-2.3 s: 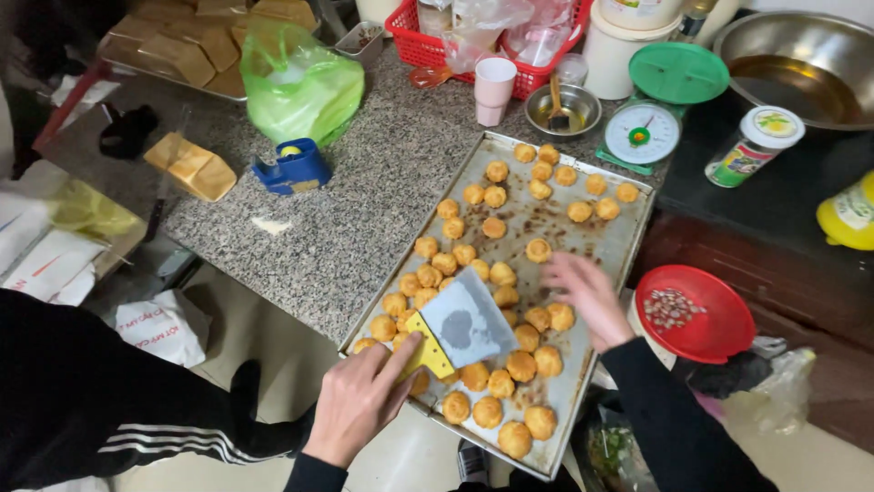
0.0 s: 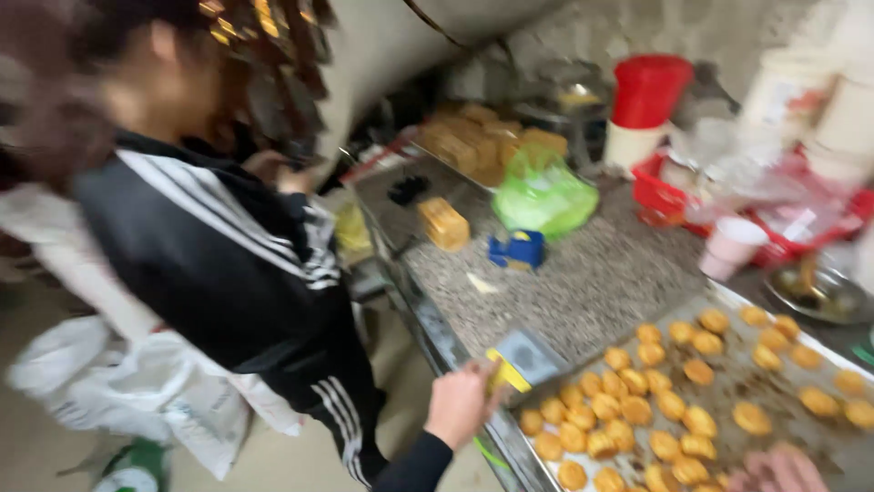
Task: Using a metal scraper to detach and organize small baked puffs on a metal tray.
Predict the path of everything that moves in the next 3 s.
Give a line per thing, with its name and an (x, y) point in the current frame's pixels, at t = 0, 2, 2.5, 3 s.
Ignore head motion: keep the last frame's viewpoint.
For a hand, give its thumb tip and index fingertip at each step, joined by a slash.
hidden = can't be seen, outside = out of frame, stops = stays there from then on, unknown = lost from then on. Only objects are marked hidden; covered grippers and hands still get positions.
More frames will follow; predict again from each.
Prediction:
metal scraper with yellow handle: (516, 366) (513, 334) stops
left hand: (508, 388)/(497, 362) (477, 438)/(479, 433) outside/(560, 434) outside
right hand: (782, 459)/(773, 445) (498, 464)/(484, 433) (622, 465)/(588, 432) outside

